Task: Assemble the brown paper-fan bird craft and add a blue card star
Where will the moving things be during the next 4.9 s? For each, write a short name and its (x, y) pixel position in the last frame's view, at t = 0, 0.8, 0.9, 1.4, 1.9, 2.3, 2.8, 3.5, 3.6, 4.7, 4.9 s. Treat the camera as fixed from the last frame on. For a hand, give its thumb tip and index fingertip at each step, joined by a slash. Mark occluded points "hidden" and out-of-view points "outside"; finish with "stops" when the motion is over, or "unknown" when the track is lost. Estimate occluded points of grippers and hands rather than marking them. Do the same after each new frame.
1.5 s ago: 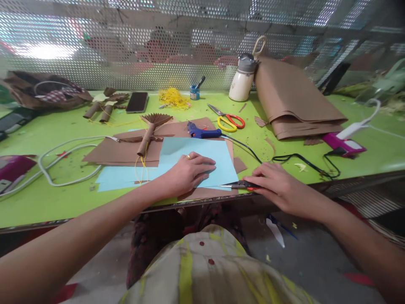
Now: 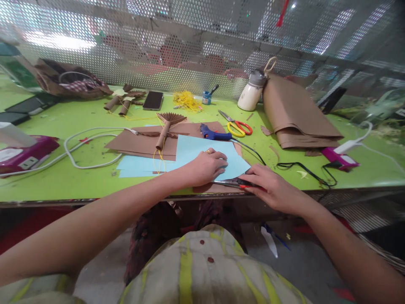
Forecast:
long orange-handled scissors: (238, 182) (236, 182) (236, 183) (227, 185) (217, 187) (210, 190) (198, 201) (250, 147) (249, 146) stops
small folded blue card piece: (211, 155) (214, 163) (214, 163) (214, 161) (213, 161) (213, 162) (213, 161) (211, 162) (210, 162) (205, 157) (200, 158)
left hand: (225, 171)/(224, 171) (208, 172)/(215, 171) (208, 173)/(214, 171) (208, 173)/(215, 172) (209, 174)/(215, 172) (208, 174)/(215, 172) (208, 175)/(215, 172) (205, 171)/(209, 166) (206, 170)/(208, 165) (195, 158)/(200, 147) (194, 160)/(201, 147)
right hand: (249, 188)/(237, 181) (250, 188)/(237, 180) (252, 190)/(238, 182) (240, 190)/(227, 184) (231, 193)/(218, 187) (224, 196)/(212, 189) (214, 204)/(203, 197) (252, 152)/(255, 145) (251, 151)/(254, 143) (241, 167)/(227, 164) (218, 161)/(213, 161)

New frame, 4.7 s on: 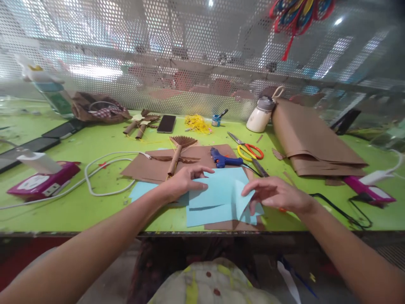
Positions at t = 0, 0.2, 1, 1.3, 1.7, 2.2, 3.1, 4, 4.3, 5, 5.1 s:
small folded blue card piece: (220, 188) (215, 188) (217, 186) (215, 184) (205, 185) (212, 183) (215, 183) (210, 181) (210, 178) stops
left hand: (209, 189)/(214, 174) (209, 190)/(215, 175) (208, 182)/(210, 166) (210, 177)/(207, 165) (204, 173)/(207, 165) (208, 179)/(204, 159) (208, 176)/(205, 163) (204, 172)/(201, 162) (203, 166)/(203, 169) (210, 178)/(205, 176) (210, 178)/(203, 177)
right hand: (261, 206)/(244, 198) (234, 194)/(228, 192) (227, 184)/(224, 183) (223, 170)/(220, 172) (204, 159)/(201, 163) (216, 155)/(213, 157) (226, 178)/(225, 171) (226, 176)/(231, 179) stops

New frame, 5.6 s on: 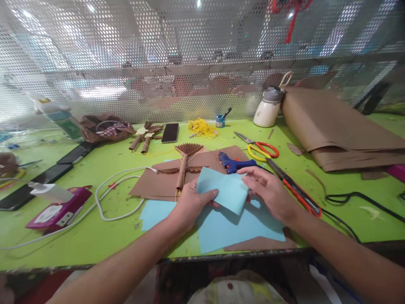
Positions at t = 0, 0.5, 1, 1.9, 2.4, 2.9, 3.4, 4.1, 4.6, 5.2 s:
small folded blue card piece: (224, 189) (232, 201) (228, 201) (225, 193) (225, 195) (224, 196) (224, 194) (228, 195) stops
left hand: (221, 190)/(216, 187) (231, 210)/(229, 196) (225, 193)/(239, 204) (226, 189)/(236, 193) (229, 197)/(235, 192) (229, 194)/(231, 198) (224, 192)/(224, 198) (227, 195)/(231, 194) (223, 189)/(224, 184) (223, 191)/(223, 191)
right hand: (244, 179)/(239, 175) (245, 202)/(237, 201) (243, 205)/(242, 207) (236, 198)/(239, 200) (243, 197)/(246, 203) (239, 197)/(240, 198) (237, 200)/(241, 196) (237, 194)/(243, 198) (239, 194)/(241, 196) (237, 194)/(238, 192)

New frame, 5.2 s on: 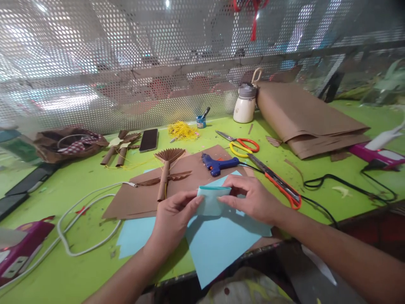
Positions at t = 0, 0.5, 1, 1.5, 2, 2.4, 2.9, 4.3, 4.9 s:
small folded blue card piece: (213, 200) (215, 198) (214, 200) (211, 198) (209, 195) (207, 193) (211, 198) (181, 186) (210, 211)
large blue card sheet: (223, 237) (223, 237) (223, 237) (223, 237) (223, 237) (223, 237) (223, 237) (226, 242) outside
left hand: (205, 199)/(206, 199) (212, 204)/(212, 194) (210, 201)/(206, 203) (206, 199)/(202, 203) (201, 196)/(199, 201) (199, 194)/(196, 201) (204, 199)/(199, 204) (174, 191)/(169, 193) (204, 211)/(193, 211)
right hand: (220, 200)/(221, 197) (222, 195)/(225, 196) (221, 196)/(226, 197) (218, 197)/(229, 203) (215, 205)/(226, 211) (217, 204)/(226, 209) (221, 193)/(242, 203) (248, 255)/(222, 248) outside/(284, 294)

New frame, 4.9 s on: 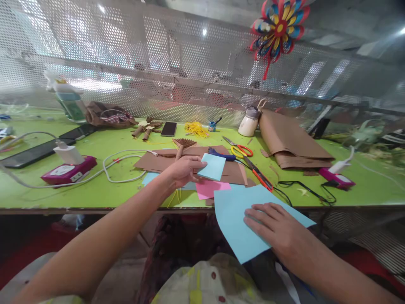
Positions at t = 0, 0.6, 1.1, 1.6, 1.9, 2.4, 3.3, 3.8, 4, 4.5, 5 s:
small folded blue card piece: (212, 166) (215, 162) (217, 164) (213, 159) (210, 160) (208, 162) (208, 164) (215, 174) (210, 170) (182, 122) (185, 134)
large blue card sheet: (252, 220) (248, 214) (235, 208) (227, 203) (223, 196) (215, 206) (215, 190) stops
flat stack of brown paper sheets: (161, 163) (161, 163) (161, 163) (161, 163) (161, 163) (161, 163) (161, 163) (161, 163) (161, 163) (195, 162) (191, 166)
left hand: (209, 164)/(201, 166) (213, 162)/(208, 163) (215, 163)/(210, 166) (210, 159)/(204, 161) (210, 161)/(202, 165) (205, 162)/(200, 163) (206, 163)/(199, 167) (214, 171)/(207, 175) (209, 166)/(203, 167) (178, 126)/(175, 128) (181, 133)/(179, 136)
right hand: (269, 230)/(245, 222) (273, 229)/(247, 220) (258, 214)/(236, 208) (227, 215)/(217, 206) (220, 208)/(213, 200) (208, 220)/(204, 214) (221, 194)/(212, 186) (239, 204)/(225, 200) (245, 180)/(235, 179) (200, 181)/(189, 170) (197, 177)/(187, 171)

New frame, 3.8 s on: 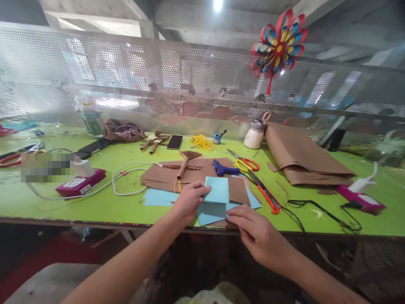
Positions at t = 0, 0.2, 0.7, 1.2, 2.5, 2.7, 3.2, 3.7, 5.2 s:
small folded blue card piece: (216, 190) (210, 186) (184, 138) (188, 149) (213, 180) (217, 189) (217, 189) (215, 187) (212, 170)
flat stack of brown paper sheets: (180, 179) (180, 179) (197, 170) (193, 176) (187, 168) stops
left hand: (215, 187)/(208, 191) (209, 183)/(204, 183) (180, 141)/(178, 143) (184, 148)/(182, 150) (212, 177)/(206, 183) (215, 185)/(212, 191) (216, 185)/(212, 191) (215, 181)/(209, 188) (210, 174)/(211, 171)
right hand: (242, 225)/(226, 220) (249, 197)/(238, 196) (202, 196)/(191, 185) (200, 191)/(190, 185) (212, 174)/(211, 171) (211, 182)/(212, 181) (211, 180)/(213, 183) (211, 174)/(212, 181) (215, 171)/(214, 175)

